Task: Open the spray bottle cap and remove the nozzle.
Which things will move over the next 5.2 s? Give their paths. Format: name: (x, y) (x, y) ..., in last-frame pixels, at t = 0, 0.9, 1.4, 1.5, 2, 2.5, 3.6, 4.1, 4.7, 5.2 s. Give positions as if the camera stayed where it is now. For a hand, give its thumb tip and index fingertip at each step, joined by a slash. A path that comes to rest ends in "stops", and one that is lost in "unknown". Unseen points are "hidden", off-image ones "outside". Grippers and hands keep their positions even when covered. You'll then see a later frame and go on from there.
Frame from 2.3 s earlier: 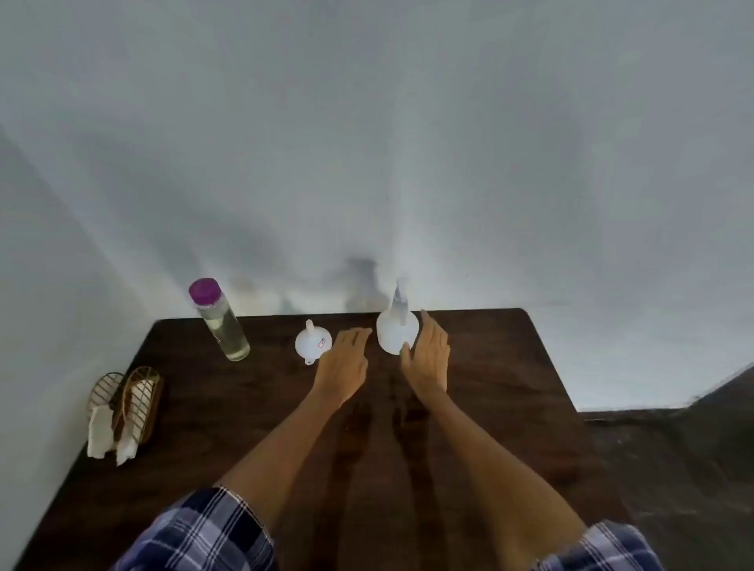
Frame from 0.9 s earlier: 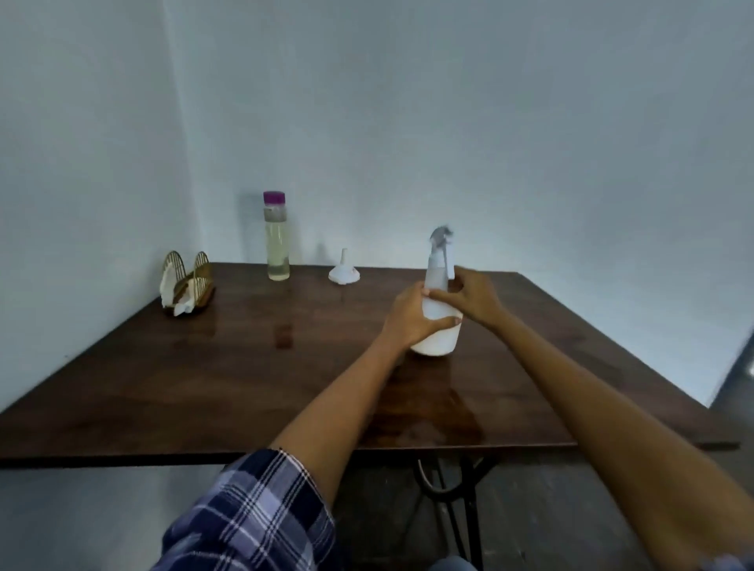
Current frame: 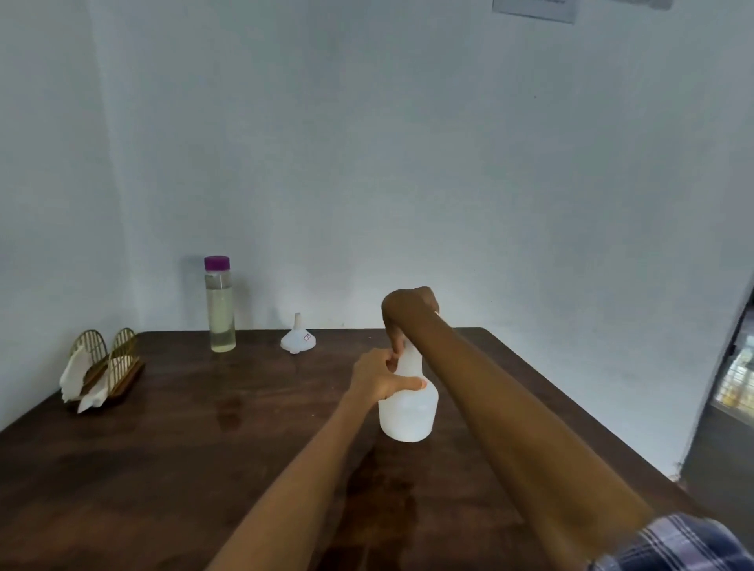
white trigger nozzle with tube: hidden (409, 321) (409, 313) (411, 314) (449, 306) (527, 269) (540, 295) (539, 284) (542, 308) (568, 312)
right hand: (390, 348)/(402, 330) (393, 319)/(420, 309) (420, 274)/(431, 287) (394, 280)/(434, 304) (440, 312)/(441, 307) (523, 259)/(524, 267) (535, 297)/(534, 302) (526, 296)/(521, 280) (536, 309)/(532, 319) (562, 310)/(557, 319)

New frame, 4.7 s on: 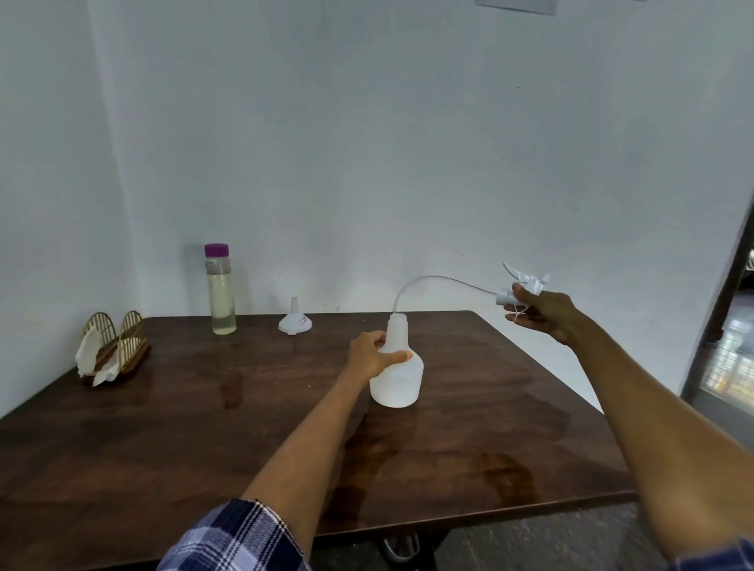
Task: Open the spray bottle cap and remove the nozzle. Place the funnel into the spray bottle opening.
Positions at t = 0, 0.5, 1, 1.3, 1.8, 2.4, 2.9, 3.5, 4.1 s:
white trigger nozzle with tube: (524, 288) (548, 292) (513, 384) (506, 400) stops
white plastic funnel: (295, 321) (295, 321) (295, 321) (295, 321) (295, 321) (295, 321) (295, 321) (283, 320) (271, 303)
left hand: (410, 351)/(389, 341) (409, 351)/(387, 339) (408, 352)/(389, 342) (408, 352)/(387, 337) (409, 351)/(389, 337) (254, 368)/(242, 360) (224, 345)/(197, 339) (218, 326)/(203, 327) (259, 318)/(250, 316)
right hand: (512, 285)/(509, 295) (534, 285)/(531, 294) (513, 389)/(508, 379) (507, 415)/(514, 401) (504, 364)/(492, 340) (327, 294)/(325, 283) (288, 320)/(314, 310) (272, 325)/(307, 293) (278, 290)/(285, 317)

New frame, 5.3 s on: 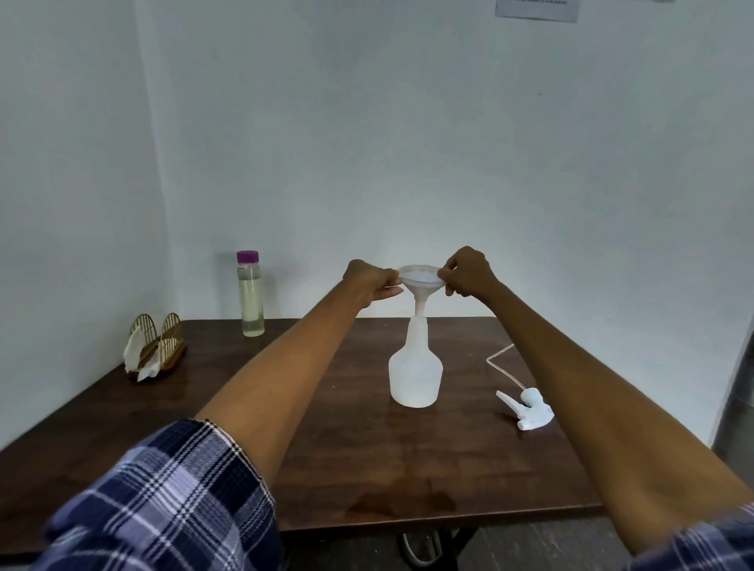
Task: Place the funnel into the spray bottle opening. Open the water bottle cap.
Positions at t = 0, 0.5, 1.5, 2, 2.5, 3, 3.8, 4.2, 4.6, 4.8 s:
white plastic funnel: (421, 283) (418, 299) stops
clear water bottle: (251, 300) (251, 300) (251, 300) (251, 299) (267, 319) (292, 355) (289, 364) stops
purple bottle cap: (247, 255) (247, 255) (247, 255) (246, 257) (263, 269) (288, 291) (273, 289) (271, 291) (276, 293) (288, 293)
left hand: (397, 276)/(391, 278) (396, 292)/(389, 296) (220, 357)/(216, 357) (230, 357)/(217, 347) (250, 359)/(233, 342) (297, 374)/(290, 366) (307, 336)/(290, 331) (303, 341)/(293, 330) (308, 337)/(290, 327) (310, 337)/(296, 326)
right hand: (449, 278)/(449, 289) (444, 293)/(446, 301) (274, 315)/(287, 309) (234, 295)/(257, 289) (249, 322)/(263, 316) (263, 360)/(282, 346) (267, 287)/(292, 299) (257, 289)/(296, 296) (278, 295)/(294, 287) (251, 279)/(290, 278)

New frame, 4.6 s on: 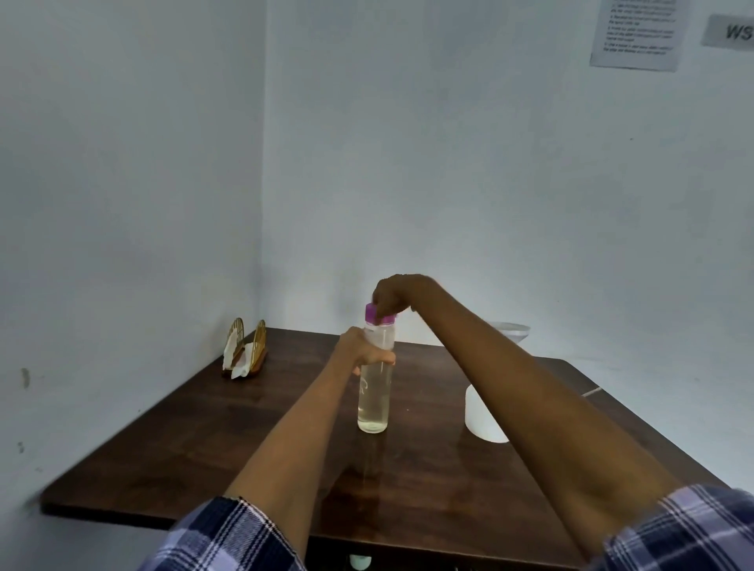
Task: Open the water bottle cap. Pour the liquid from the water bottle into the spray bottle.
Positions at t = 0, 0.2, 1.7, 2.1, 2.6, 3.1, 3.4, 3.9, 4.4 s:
purple bottle cap: (378, 313) (383, 315) (380, 310) (441, 229) (636, 351) (649, 426) (630, 434) (626, 439) (626, 439)
left hand: (395, 358)/(375, 346) (397, 358)/(381, 346) (399, 359)/(381, 348) (396, 367)/(386, 354) (420, 354)/(391, 332) (499, 380)/(459, 364) (505, 382)/(478, 375) (481, 383)/(460, 380) (449, 384)/(430, 373)
right hand: (376, 315)/(388, 309) (357, 298)/(391, 301) (386, 308)/(375, 307) (430, 244)/(438, 218) (612, 348)/(626, 333) (630, 429)/(644, 420) (625, 437)/(632, 428) (619, 379)/(614, 366) (470, 311)/(470, 296)

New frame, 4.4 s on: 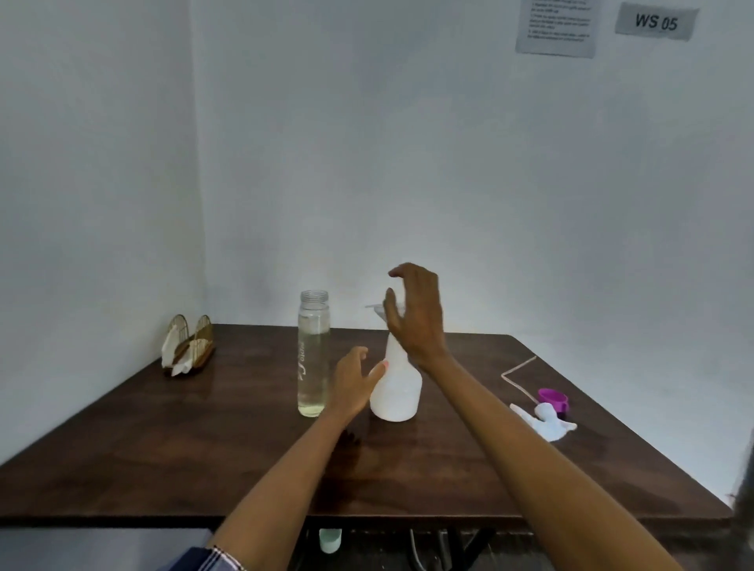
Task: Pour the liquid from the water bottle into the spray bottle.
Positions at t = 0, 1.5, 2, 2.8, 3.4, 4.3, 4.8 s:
clear water bottle: (313, 356) (457, 294) (472, 331) (476, 323) (479, 318) stops
left hand: (384, 362)/(369, 354) (362, 287)/(363, 323) (376, 303)/(377, 315) stops
right hand: (392, 289)/(393, 275) (432, 284)/(438, 269) (440, 326)/(450, 313) (451, 332)/(450, 312) stops

